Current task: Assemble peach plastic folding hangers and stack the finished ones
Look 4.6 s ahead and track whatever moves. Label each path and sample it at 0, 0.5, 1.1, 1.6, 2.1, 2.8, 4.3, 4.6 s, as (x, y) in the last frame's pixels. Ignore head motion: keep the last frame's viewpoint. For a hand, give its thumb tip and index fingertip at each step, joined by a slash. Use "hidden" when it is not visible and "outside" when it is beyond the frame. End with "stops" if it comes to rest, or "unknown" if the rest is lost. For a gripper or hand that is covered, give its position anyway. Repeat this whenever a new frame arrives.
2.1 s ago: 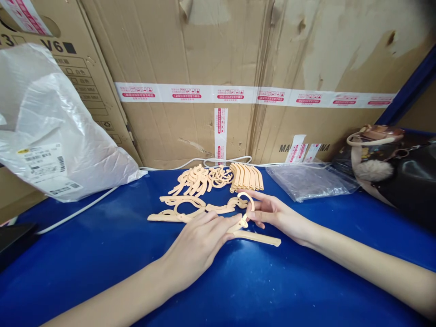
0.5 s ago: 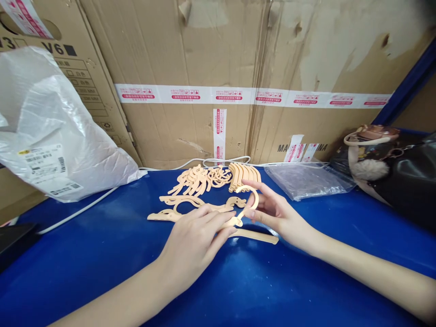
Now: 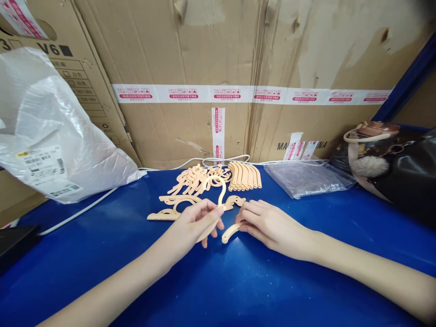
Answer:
peach plastic hanger hook: (222, 183) (225, 188) (227, 192) (225, 191) (235, 202) (229, 200) (257, 206) (259, 204)
curved peach hanger arm: (206, 232) (203, 238) (202, 247) (205, 245) (189, 245) (188, 240) (258, 228) (261, 226)
curved peach hanger arm: (243, 225) (245, 220) (245, 225) (244, 228) (247, 229) (234, 209) (256, 197) (258, 196)
left hand: (228, 211)/(222, 218) (230, 213)/(229, 213) (231, 218)/(229, 217) (232, 222)/(229, 223) (236, 236)/(235, 237) (235, 237)/(236, 226) (237, 243)/(236, 209) (235, 242)/(234, 217)
right hand: (241, 228)/(238, 229) (243, 224)/(243, 225) (244, 230)/(241, 226) (244, 232)/(243, 231) (241, 240)/(248, 225) (246, 223)/(238, 212) (276, 202)/(266, 203) (275, 199)/(267, 201)

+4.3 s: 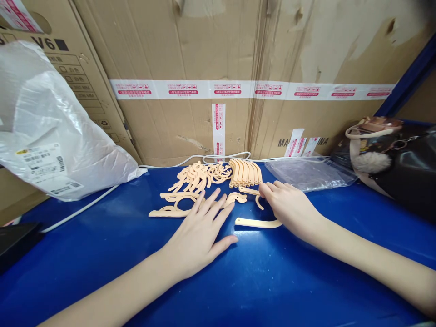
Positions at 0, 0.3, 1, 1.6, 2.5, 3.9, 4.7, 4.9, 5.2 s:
peach plastic hanger hook: (258, 202) (260, 200) (258, 197) (254, 198) (253, 196) (250, 199) (247, 201) stops
curved peach hanger arm: (259, 223) (262, 221) (256, 226) (255, 222) (253, 222) (253, 228) stops
small peach hanger end piece: (228, 202) (228, 207) (223, 213) (220, 219) (225, 221) (224, 232) stops
small peach hanger end piece: (238, 196) (237, 204) (232, 214) (223, 203) (228, 212) stops
left hand: (238, 239)/(237, 205) (236, 237)/(235, 212) (221, 220)/(224, 219) (212, 209)/(217, 208) (225, 226)/(222, 238) (233, 239)/(228, 228) (236, 239)/(222, 227) (235, 238)/(219, 229) (232, 235)/(221, 228)
right hand: (277, 198)/(266, 199) (275, 195)/(267, 197) (253, 227)/(260, 231) (245, 228)/(250, 223) (247, 228)/(240, 220) (248, 235)/(235, 223) (243, 239)/(235, 227) (244, 238)/(235, 228) (243, 237)/(237, 233)

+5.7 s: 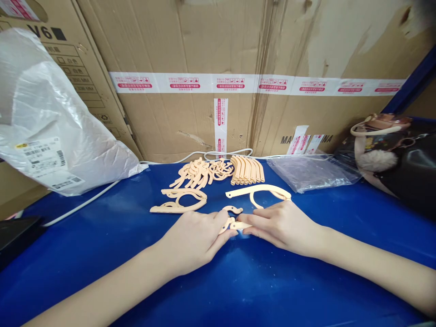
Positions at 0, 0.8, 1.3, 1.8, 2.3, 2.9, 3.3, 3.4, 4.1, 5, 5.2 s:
peach plastic hanger hook: (251, 198) (249, 201) (249, 202) (248, 201) (247, 199) (240, 193) (240, 197) (240, 196) (245, 185) (249, 179) (249, 179)
curved peach hanger arm: (254, 226) (253, 225) (253, 228) (252, 230) (252, 227) (246, 216) (250, 223) (249, 224) (249, 218) (247, 223) (246, 224)
curved peach hanger arm: (259, 188) (255, 194) (255, 195) (254, 193) (252, 191) (240, 186) (240, 191) (240, 189) (250, 178) (252, 173) (252, 172)
small peach hanger end piece: (227, 224) (228, 228) (228, 230) (227, 234) hidden hidden hidden hidden (236, 193) (246, 207) (249, 211)
left hand: (234, 229)/(225, 230) (232, 230)/(224, 222) (231, 230)/(221, 229) (230, 233)/(222, 233) (233, 234)/(227, 236) (227, 225)/(221, 228) (220, 235)/(220, 238) (219, 235)/(220, 238) (209, 218)/(235, 216) (231, 232)/(238, 226) (229, 234)/(242, 224)
right hand: (247, 233)/(238, 221) (247, 232)/(236, 229) (246, 235)/(235, 231) (247, 236)/(236, 229) (246, 238)/(242, 227) (258, 197)/(254, 199) (256, 198)/(251, 199) (256, 198)/(249, 198) (259, 189)/(254, 190) stops

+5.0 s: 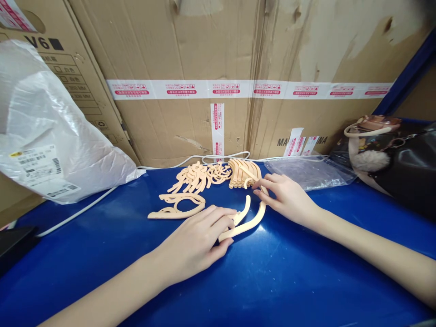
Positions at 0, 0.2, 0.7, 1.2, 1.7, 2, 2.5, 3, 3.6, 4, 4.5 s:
peach plastic hanger hook: (247, 183) (247, 183) (244, 186) (236, 206) (230, 221) (235, 230) (242, 241) (232, 214) (239, 223) (234, 219) hidden
curved peach hanger arm: (245, 227) (245, 228) (245, 228) (244, 225) (242, 243) (250, 255) (239, 283) (220, 233) (220, 216) (221, 207) (220, 204)
curved peach hanger arm: (249, 176) (249, 175) (248, 177) (237, 198) (238, 214) (251, 224) (258, 250) (239, 225) (242, 240) (245, 235) (241, 230)
small peach hanger end piece: (244, 211) (247, 214) hidden hidden hidden hidden (235, 236) (228, 208) (231, 208) (229, 204) (228, 202)
small peach hanger end piece: (230, 213) (230, 213) (230, 213) (230, 213) (230, 213) (230, 213) (230, 213) (269, 190) (264, 193) (261, 195) (264, 200)
left hand: (229, 237)/(236, 231) (227, 239)/(240, 228) (224, 238)/(241, 230) (220, 225)/(237, 216) (222, 245)/(236, 236) (225, 251)/(238, 247) (231, 260)/(237, 257) (217, 230)/(231, 223) (221, 227)/(233, 221) (228, 228)/(231, 219) (226, 238)/(238, 235)
right hand: (257, 192)/(254, 190) (256, 193)/(254, 191) (254, 197)/(252, 195) (253, 207)/(243, 208) (251, 222)/(239, 224) (250, 217)/(248, 217) (243, 211)/(243, 212) (273, 171)/(265, 169) (258, 215)/(251, 221) (258, 197)/(253, 202) (258, 202)/(258, 195)

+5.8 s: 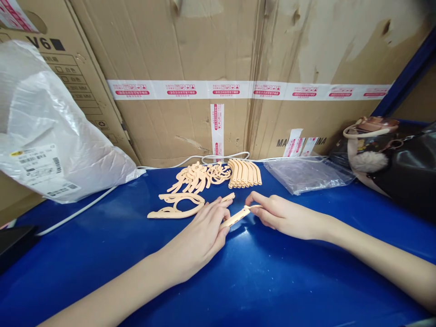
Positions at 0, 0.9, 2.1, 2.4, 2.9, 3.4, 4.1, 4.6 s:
curved peach hanger arm: (221, 202) (224, 201) (224, 205) (225, 206) (226, 207) (227, 209) (228, 211) (228, 212)
curved peach hanger arm: (232, 221) (232, 221) (228, 228) (229, 229) stops
small peach hanger end piece: hidden hidden (229, 207) (229, 210) (228, 212) (229, 213) (229, 216) (230, 218)
small peach hanger end piece: (255, 207) (251, 214) (255, 215) (257, 214) (256, 216) (253, 220) (257, 222) (258, 224)
left hand: (230, 226)/(233, 227) (231, 228)/(234, 232) (239, 238)/(236, 221) (239, 240)/(241, 219) (236, 232)/(237, 231) (235, 233)/(239, 230) (235, 235)/(244, 223) (235, 236)/(242, 227)
right hand: (252, 208)/(251, 215) (246, 219)/(255, 222) (247, 222)/(257, 226) (248, 221)/(258, 225) (247, 222)/(258, 227) (249, 224)/(258, 223) (249, 227)/(257, 225) (249, 228)/(249, 225)

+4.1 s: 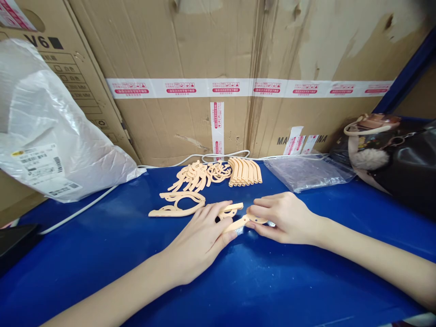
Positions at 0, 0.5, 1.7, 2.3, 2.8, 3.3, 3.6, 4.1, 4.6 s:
peach plastic hanger hook: hidden hidden (226, 225) (231, 221) (228, 221) (232, 221) (236, 218) stops
curved peach hanger arm: (228, 209) (229, 210) (227, 212) (223, 206) (217, 206) (218, 206) (217, 233) (217, 234) (224, 239)
curved peach hanger arm: (230, 229) (230, 229) (234, 251) (241, 243) (239, 248) (244, 247) (247, 235) (246, 230) (248, 230)
small peach hanger end piece: (230, 213) (230, 216) (234, 217) (230, 206) (224, 205) (223, 205) (222, 206) (221, 207) (223, 218)
small peach hanger end piece: (258, 219) (259, 221) (269, 238) (254, 213) (256, 212) (239, 239) (243, 217) (240, 209) (236, 209)
left hand: (236, 232)/(245, 220) (235, 233)/(243, 225) (221, 234)/(238, 229) (231, 231)/(233, 225) (231, 230)/(230, 222) (231, 228)/(231, 224) (213, 221)/(232, 221) (208, 223)/(234, 220) (216, 224)/(235, 210)
right hand: (249, 224)/(258, 223) (249, 225)/(250, 222) (270, 257)/(266, 248) (261, 223)/(258, 227) (248, 247)/(250, 217) (260, 244)/(246, 241) (260, 220)/(246, 227) (250, 210)/(246, 211) (246, 220)/(242, 215)

